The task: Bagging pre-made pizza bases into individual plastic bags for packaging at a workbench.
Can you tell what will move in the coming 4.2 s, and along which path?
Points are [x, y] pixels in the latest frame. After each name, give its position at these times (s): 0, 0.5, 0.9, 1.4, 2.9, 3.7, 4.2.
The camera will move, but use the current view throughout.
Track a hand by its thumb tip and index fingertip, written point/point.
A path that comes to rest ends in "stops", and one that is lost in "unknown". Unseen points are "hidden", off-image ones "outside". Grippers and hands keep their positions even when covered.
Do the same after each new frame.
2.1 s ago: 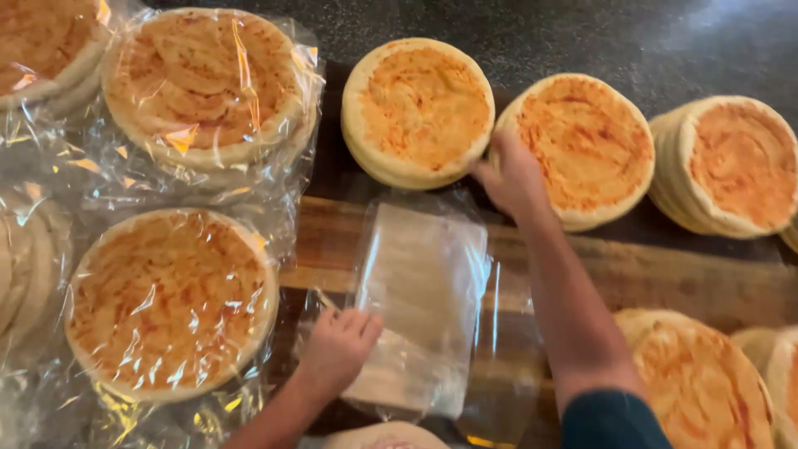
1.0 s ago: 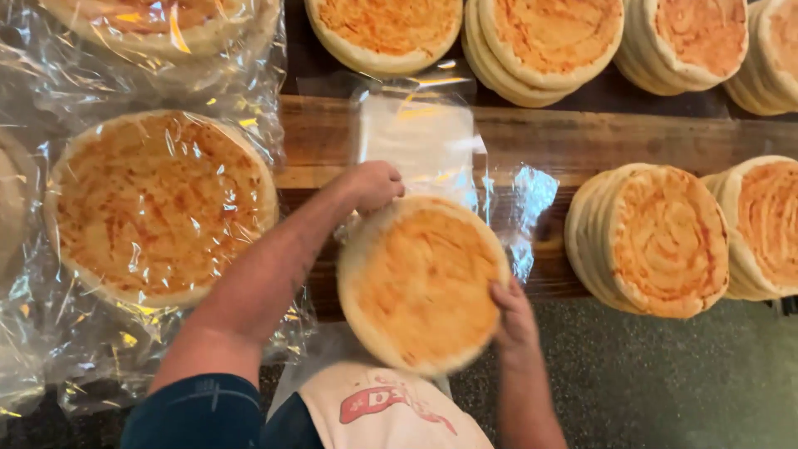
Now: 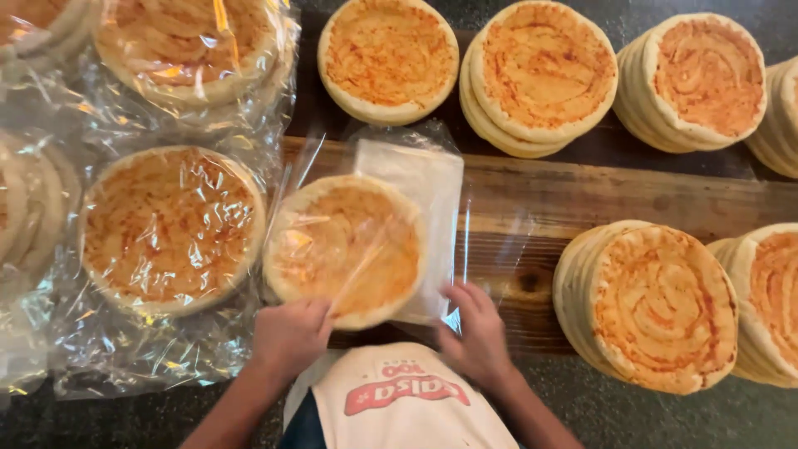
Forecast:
sauced pizza base: [345, 251] [360, 265] [367, 235] [141, 228] stops
clear plastic bag: [368, 243] [364, 268] [371, 239] [145, 244] stops
clear plastic bag: hidden hidden hidden hidden [396, 247] [368, 246] [379, 220]
left hand: [328, 315]/[318, 318] [250, 309]/[250, 302] [77, 143]/[36, 161] [132, 393]/[104, 355] [446, 289]/[427, 279] [419, 286]/[426, 250] [215, 188]/[235, 181]
right hand: [440, 322]/[444, 290] [475, 239]/[471, 243] [569, 152]/[564, 111] [301, 274]/[306, 266] [461, 255]/[462, 270] [441, 258]/[443, 260] [555, 234]/[557, 227]

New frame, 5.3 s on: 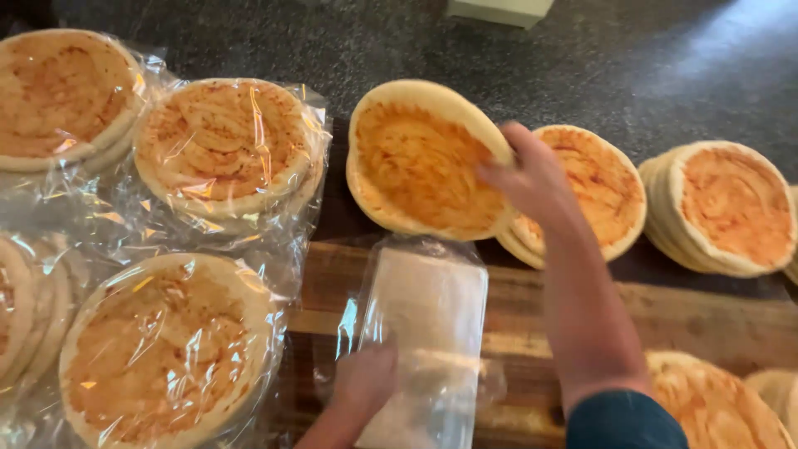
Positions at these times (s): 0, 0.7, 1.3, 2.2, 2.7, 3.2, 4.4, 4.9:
sauced pizza base: [430, 160] [406, 441] [412, 439] [437, 400] outside [203, 327] [159, 323] [159, 323]
clear plastic bag: [411, 343] [409, 307] [425, 298] [434, 371] outside [190, 404] [156, 371] [156, 371]
left hand: [383, 364]/[392, 330] [389, 355]/[391, 360] [388, 350]/[389, 351] [342, 407]/[332, 425] outside outside [420, 414]/[420, 406] outside
right hand: [482, 170]/[492, 156] outside/[506, 436] [473, 338]/[480, 333] [512, 411]/[508, 414] outside unknown

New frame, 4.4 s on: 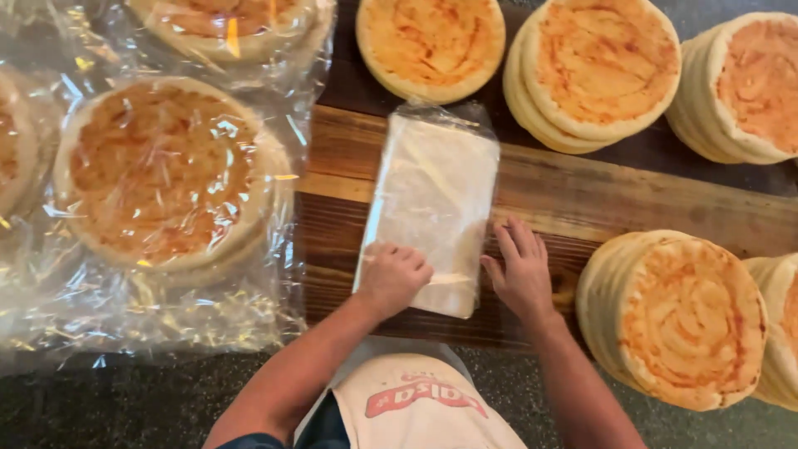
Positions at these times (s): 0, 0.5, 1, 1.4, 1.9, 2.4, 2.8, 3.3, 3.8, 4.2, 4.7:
clear plastic bag: [162, 200] [162, 200] [180, 205] [181, 213] [164, 206] stops
clear plastic bag: hidden hidden hidden hidden hidden hidden [498, 217] [638, 322] [474, 219] [449, 212] [441, 201]
stack of plastic bags: [430, 212] [430, 212] [430, 212] [430, 212] [432, 215] [501, 207] [493, 208] stops
left hand: [422, 279]/[423, 272] [82, 325]/[56, 293] [60, 279]/[58, 281] [134, 323]/[113, 285] [384, 255]/[374, 222] [488, 266]/[485, 265] [457, 296]/[469, 238] [532, 284]/[554, 274] [487, 179]/[499, 136] [479, 245]/[472, 244] [491, 275]/[483, 247]
right hand: [477, 260]/[489, 230] [288, 349]/[285, 312] [190, 260]/[176, 256] [284, 356]/[263, 341] [464, 285]/[473, 293] [495, 314]/[498, 302] [472, 282]/[476, 287] [648, 343]/[747, 323] [539, 245]/[549, 248] [511, 247]/[519, 258] [506, 250]/[504, 262]

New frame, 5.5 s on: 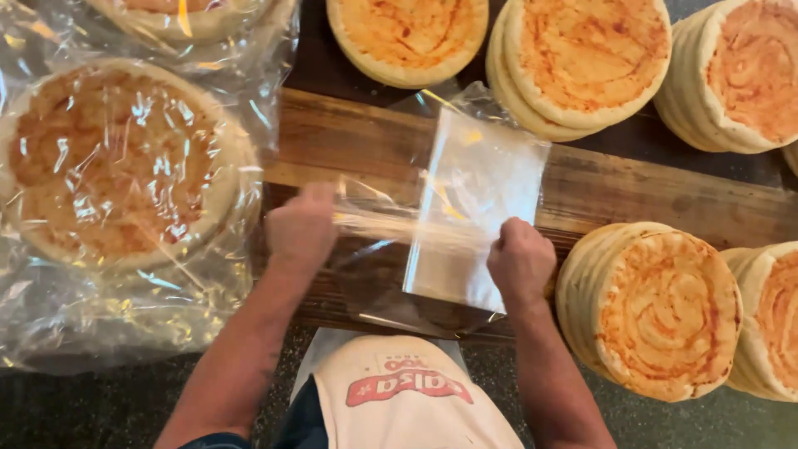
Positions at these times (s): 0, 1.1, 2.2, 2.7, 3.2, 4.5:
sauced pizza base: [408, 17] outside [415, 284] [424, 286] [425, 258] [121, 46]
clear plastic bag: [405, 224] [379, 205] [380, 175] [419, 221] [436, 261] [188, 122]
left hand: [331, 209]/[338, 206] [389, 213]/[390, 208] [345, 237]/[338, 224] [335, 289]/[332, 292] [374, 306]/[377, 313] outside
right hand: [499, 242]/[500, 245] [572, 52]/outside [482, 227]/[487, 219] [503, 267]/[502, 266] [558, 318]/[550, 300] [501, 224]/[471, 184]

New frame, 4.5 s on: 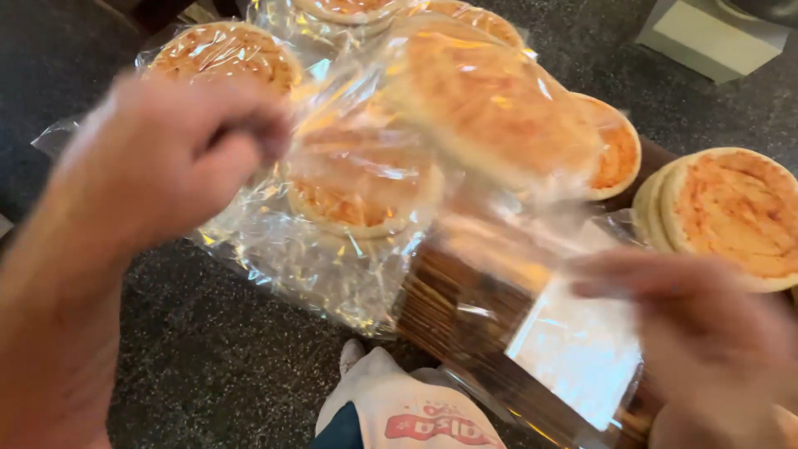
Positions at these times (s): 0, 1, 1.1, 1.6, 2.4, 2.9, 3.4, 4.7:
sauced pizza base: [493, 106] [357, 157] stops
sauced pizza base: [601, 147] [601, 147] [601, 147] [601, 147] [601, 147] [601, 147] [601, 147] [700, 222]
clear plastic bag: [468, 156] [347, 182] stops
clear plastic bag: hidden [545, 312] [561, 310] [562, 299] [555, 310] [516, 280] [516, 290] [493, 259]
left hand: [246, 145]/[286, 148] [519, 395]/[553, 360] [539, 374]/[561, 337] [558, 342]/[553, 337] [521, 272]/[522, 274] [460, 285]/[467, 278] [450, 295]/[458, 287] [491, 282]/[491, 287]
right hand: [668, 309]/[652, 268] [562, 368]/[599, 358] [572, 356]/[597, 342] [565, 387]/[565, 378] [546, 382]/[542, 401] [574, 351]/[579, 350] [577, 351]/[580, 346] [750, 278]/outside

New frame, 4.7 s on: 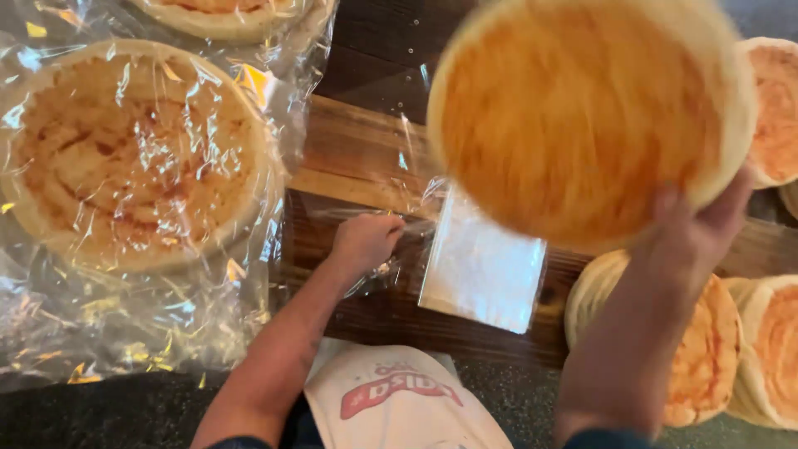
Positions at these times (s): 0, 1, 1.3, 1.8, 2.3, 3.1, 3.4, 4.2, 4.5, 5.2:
sauced pizza base: [590, 115] [417, 294] [425, 283] [614, 305] [321, 91] [151, 133] stops
clear plastic bag: [393, 200] [418, 233] [425, 271] [621, 317] [301, 126] [151, 175] [164, 172] stops
clear plastic bag: hidden hidden hidden hidden hidden hidden hidden [498, 225] [497, 229] [718, 359]
left hand: [398, 229]/[400, 232] [336, 282]/[329, 288] [354, 353]/[349, 358] [379, 346]/[342, 424] unknown
right hand: [649, 178]/[702, 133] [496, 264]/[502, 255] [506, 336]/[506, 326] outside [635, 319]/[575, 275] [488, 305]/[497, 323] [520, 332]/[519, 332] [483, 290]/[501, 279] [476, 303]/[479, 311] [710, 352]/[772, 340]

